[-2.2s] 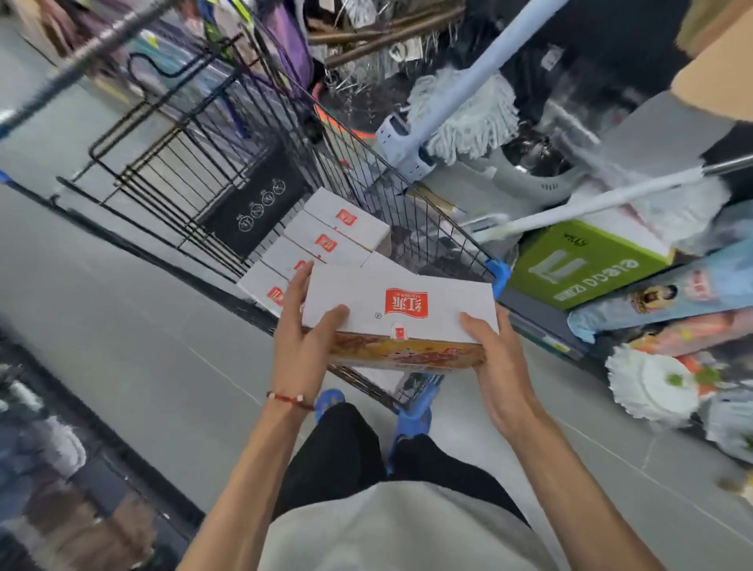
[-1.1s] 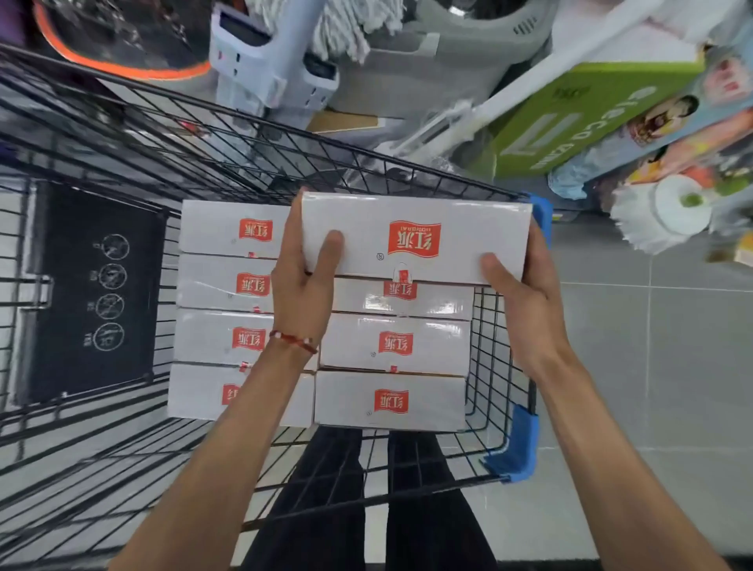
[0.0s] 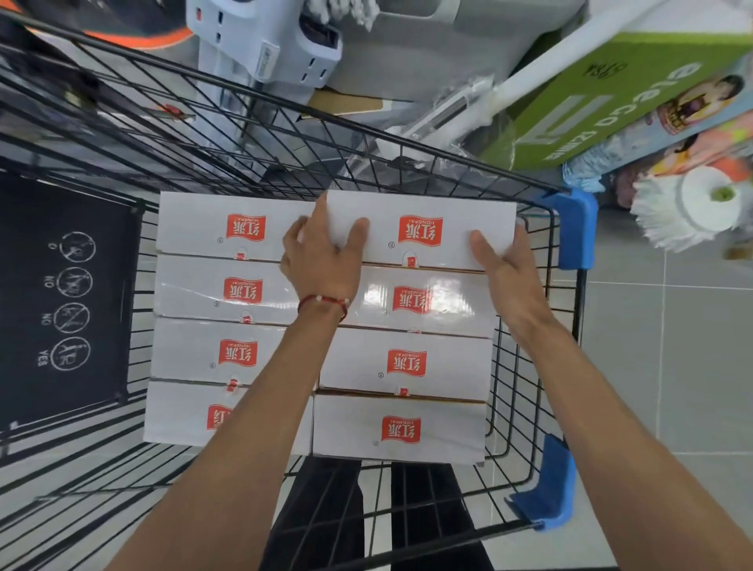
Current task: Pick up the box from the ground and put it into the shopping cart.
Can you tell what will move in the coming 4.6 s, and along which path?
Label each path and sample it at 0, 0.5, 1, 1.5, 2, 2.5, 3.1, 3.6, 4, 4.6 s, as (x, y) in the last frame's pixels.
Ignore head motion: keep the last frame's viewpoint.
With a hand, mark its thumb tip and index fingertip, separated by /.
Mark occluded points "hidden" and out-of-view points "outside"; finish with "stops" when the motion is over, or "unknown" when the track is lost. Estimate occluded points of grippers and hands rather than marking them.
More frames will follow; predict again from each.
white and yellow snack box: (421, 231) (411, 261) (414, 248) (404, 237) (404, 237) (404, 237) hidden hidden hidden hidden
left hand: (362, 217)/(322, 191) (360, 250)/(327, 216) (360, 243)/(327, 206) (529, 415)/(513, 357) outside outside outside outside outside outside
right hand: (476, 234)/(487, 215) (462, 270)/(482, 253) (470, 276)/(480, 253) (628, 475)/(625, 448) outside outside outside outside outside outside

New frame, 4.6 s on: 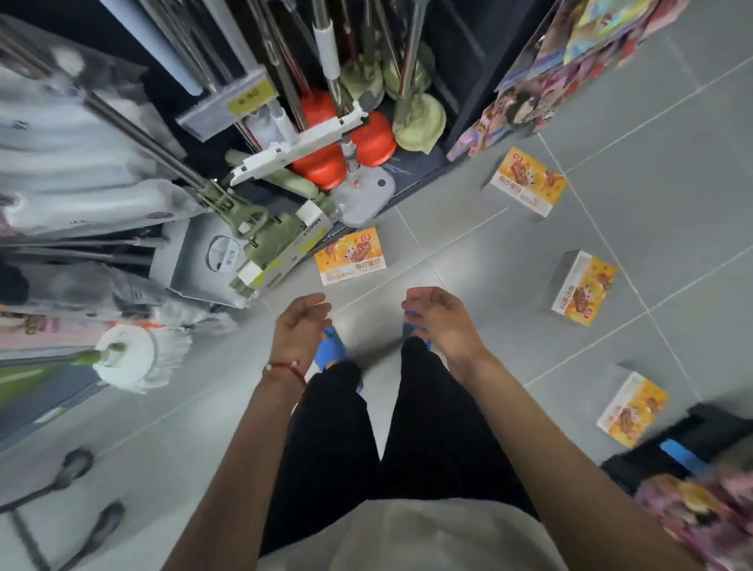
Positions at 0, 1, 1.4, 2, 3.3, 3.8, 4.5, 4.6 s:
white and yellow snack box: (349, 255) (349, 255) (349, 254) (349, 269) (324, 385) outside outside outside
left hand: (317, 315)/(325, 299) (328, 295)/(331, 291) (327, 269)/(313, 268) (326, 273)/(326, 280) (251, 441)/(256, 425) outside outside outside
right hand: (410, 303)/(406, 298) (388, 278)/(385, 276) (376, 255)/(380, 256) (370, 262)/(371, 266) (335, 332)/(363, 320) outside/(215, 494) outside outside

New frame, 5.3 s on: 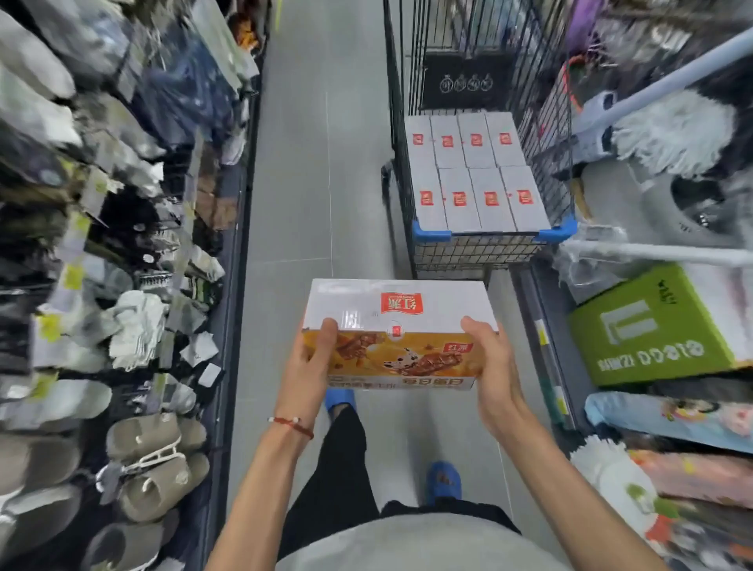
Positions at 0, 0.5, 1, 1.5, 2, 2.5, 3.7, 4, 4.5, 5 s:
white and yellow snack box: (400, 333) (354, 180) (404, 69) (448, 35) (436, 78) (425, 106) (425, 97) (424, 97) (424, 97) hidden
left hand: (334, 323)/(344, 320) (297, 134)/(302, 142) (375, 2)/(376, 3) outside (427, 40)/(440, 40) (419, 64)/(432, 74) (423, 65)/(431, 71) (424, 66)/(436, 74) (413, 124)/(421, 132) (392, 272)/(391, 283)
right hand: (465, 323)/(455, 314) (395, 179)/(402, 183) (438, 81)/(439, 98) (469, 51)/(479, 57) (440, 83)/(451, 102) (426, 116)/(438, 130) (421, 110)/(436, 123) (408, 108)/(422, 110) (377, 153)/(389, 147) (321, 308)/(333, 318)

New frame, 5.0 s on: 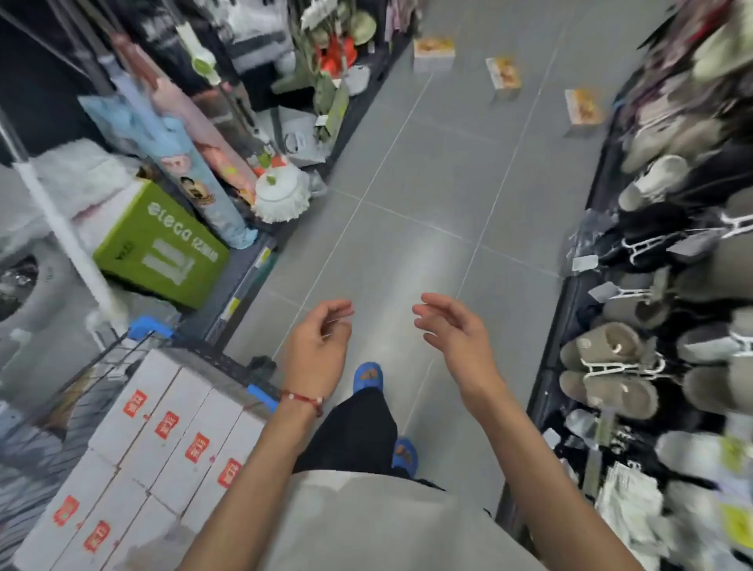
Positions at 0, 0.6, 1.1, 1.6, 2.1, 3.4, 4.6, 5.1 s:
white and yellow snack box: (504, 75) (504, 75) (504, 75) (504, 75) (504, 75) (504, 75) (504, 76) (512, 48)
left hand: (341, 322)/(351, 305) (443, 113)/(455, 100) (526, 18)/(534, 7) outside outside outside (501, 63)/(497, 68) (511, 38)/(505, 40)
right hand: (425, 319)/(419, 301) (500, 122)/(499, 111) (578, 5)/outside outside outside outside (514, 77)/(511, 90) (523, 49)/(521, 61)

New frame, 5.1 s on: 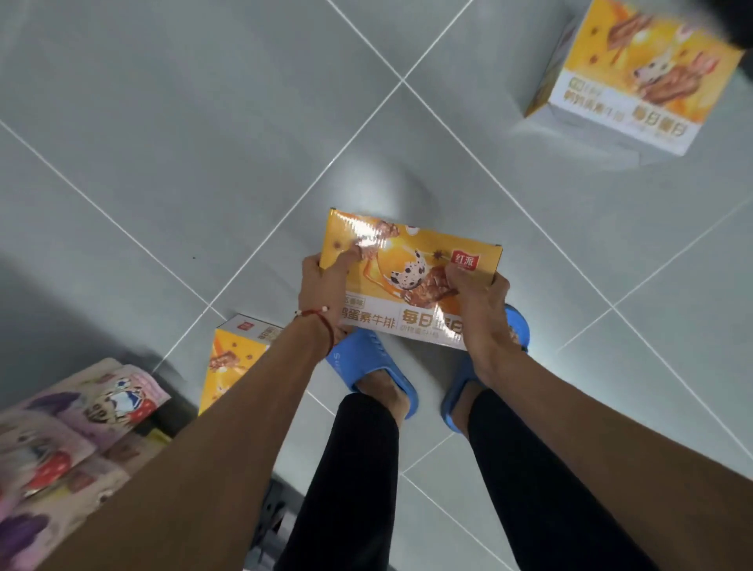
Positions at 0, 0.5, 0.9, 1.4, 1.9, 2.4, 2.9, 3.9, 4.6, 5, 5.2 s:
white and yellow snack box: (408, 279) (480, 431) hidden hidden hidden hidden hidden hidden hidden hidden hidden
left hand: (354, 253)/(337, 260) (333, 358)/(283, 373) unknown
right hand: (452, 267)/(471, 272) (630, 418)/(696, 385) unknown

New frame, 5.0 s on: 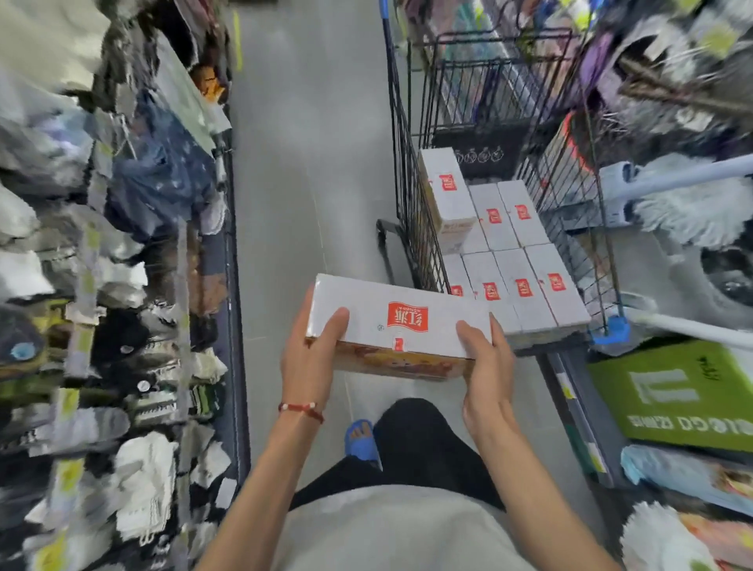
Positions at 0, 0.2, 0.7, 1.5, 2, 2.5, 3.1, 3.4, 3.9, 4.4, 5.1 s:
white and yellow snack box: (399, 326) (416, 253) (477, 153) (513, 153) (486, 177) (480, 181) (480, 181) (480, 181) (480, 181) hidden hidden
left hand: (346, 309)/(331, 291) (371, 216)/(356, 200) (453, 98)/(449, 77) (510, 111)/(516, 110) (480, 140)/(488, 142) (471, 147)/(477, 151) (502, 153)/(514, 152) (518, 194)/(533, 197) (481, 412)/(497, 429) outside outside
right hand: (458, 326)/(469, 305) (470, 265)/(489, 255) (518, 181)/(537, 182) (530, 169)/(554, 192) (502, 192)/(516, 208) (489, 199)/(500, 208) (509, 203)/(518, 207) (506, 257)/(518, 259) (436, 483)/(450, 493) outside outside

